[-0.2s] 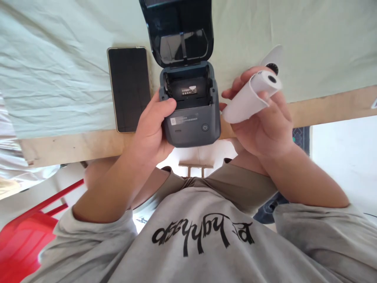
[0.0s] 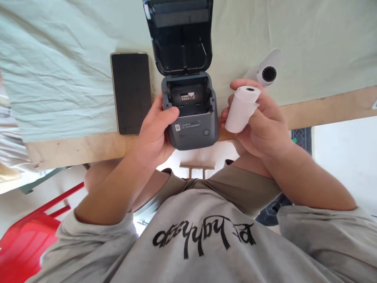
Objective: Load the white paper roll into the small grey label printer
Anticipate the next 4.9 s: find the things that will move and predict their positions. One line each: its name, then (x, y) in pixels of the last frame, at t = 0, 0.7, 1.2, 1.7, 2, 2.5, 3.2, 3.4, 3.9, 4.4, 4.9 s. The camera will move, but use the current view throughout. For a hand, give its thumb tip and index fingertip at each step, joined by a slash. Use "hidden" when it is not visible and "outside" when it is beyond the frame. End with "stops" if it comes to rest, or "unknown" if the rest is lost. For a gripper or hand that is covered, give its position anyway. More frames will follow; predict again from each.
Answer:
white paper roll with narrow core: (242, 108) (240, 115) (251, 119) (251, 103) (252, 85) (240, 109) (233, 115) (247, 125) (245, 105) (245, 101) (240, 101)
left hand: (178, 102)/(180, 94) (185, 106)/(183, 93) (185, 106)/(184, 93) (185, 106)/(184, 91) (185, 105)/(184, 92) (180, 107)/(177, 94) (182, 104)/(180, 95) (181, 104)/(179, 96) (181, 108)/(178, 97) (184, 111)/(180, 93) (187, 112)/(181, 94)
right hand: (239, 102)/(233, 88) (230, 118)/(231, 95) (237, 125)/(251, 111) unknown

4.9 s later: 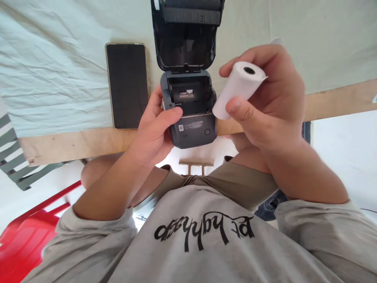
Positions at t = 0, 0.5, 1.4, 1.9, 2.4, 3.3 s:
small grey label printer: (188, 102) (188, 103) (197, 114) (198, 115) (200, 113) (200, 118)
white paper roll with narrow core: (239, 90) (229, 90) (210, 101) (200, 105) (201, 100) (201, 107)
left hand: (185, 104)/(179, 86) (184, 101)/(179, 85) (189, 106)/(184, 85) (189, 103)/(189, 86) stops
right hand: (221, 111)/(231, 76) (229, 110)/(223, 60) (204, 112)/(209, 99) (207, 107)/(194, 102) (211, 100)/(207, 102) (219, 102)/(214, 104)

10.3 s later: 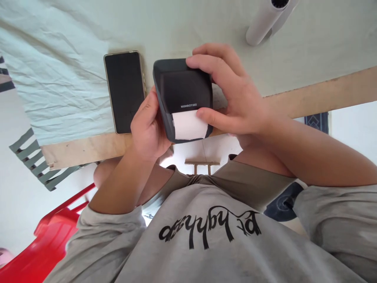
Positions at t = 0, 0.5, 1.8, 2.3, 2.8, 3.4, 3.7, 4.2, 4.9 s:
small grey label printer: (184, 96) (187, 97) (191, 98) (192, 98) (192, 98) (190, 100) (190, 100) (189, 109) (189, 109)
white paper roll with narrow core: (190, 124) (190, 129) (237, 81) outside (344, 8) stops
white paper roll with wide black core: (267, 20) (267, 20) (267, 20) (267, 20) (267, 20) (254, 20) (274, 9) (201, 82) (187, 96)
left hand: (153, 85)/(174, 87) (153, 83)/(180, 87) (178, 93)/(184, 85) (179, 91)/(183, 84) (179, 91)/(184, 84) (178, 93)/(183, 84) (179, 94)/(184, 85) (177, 93)/(182, 84) (176, 94)/(182, 87)
right hand: (199, 110)/(185, 66) (200, 112)/(193, 58) (239, 92)/(246, 59) (322, 14)/outside outside (260, 26)/outside (266, 30)/outside (209, 101)/(195, 72) (202, 94)/(198, 94)

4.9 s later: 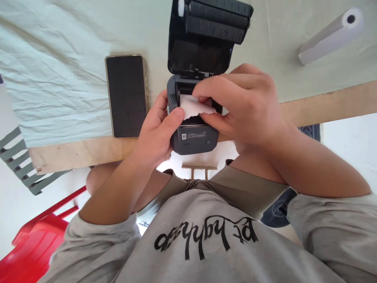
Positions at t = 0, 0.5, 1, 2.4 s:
small grey label printer: (193, 116) (191, 101) (196, 103) (191, 108)
white paper roll with wide black core: (196, 106) (192, 120) (200, 129) hidden
left hand: (181, 101)/(186, 94) (191, 119)/(183, 90) (198, 135)/(174, 76) unknown
right hand: (207, 102)/(202, 102) (204, 149)/(208, 133) (262, 70)/(250, 25) (201, 119)/(197, 74)

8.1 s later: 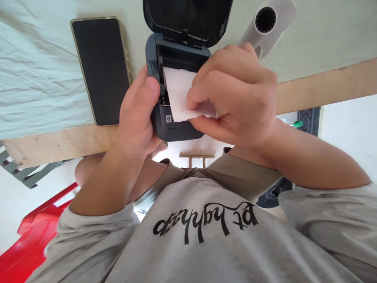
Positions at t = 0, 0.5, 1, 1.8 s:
white paper roll with narrow core: (186, 93) (186, 98) (188, 118) (184, 120)
left hand: (148, 75)/(170, 73) (173, 139)/(145, 39) (167, 149)/(137, 35) (118, 67)/(166, 66)
right hand: (197, 103)/(193, 104) (222, 78)/(216, 60) unknown

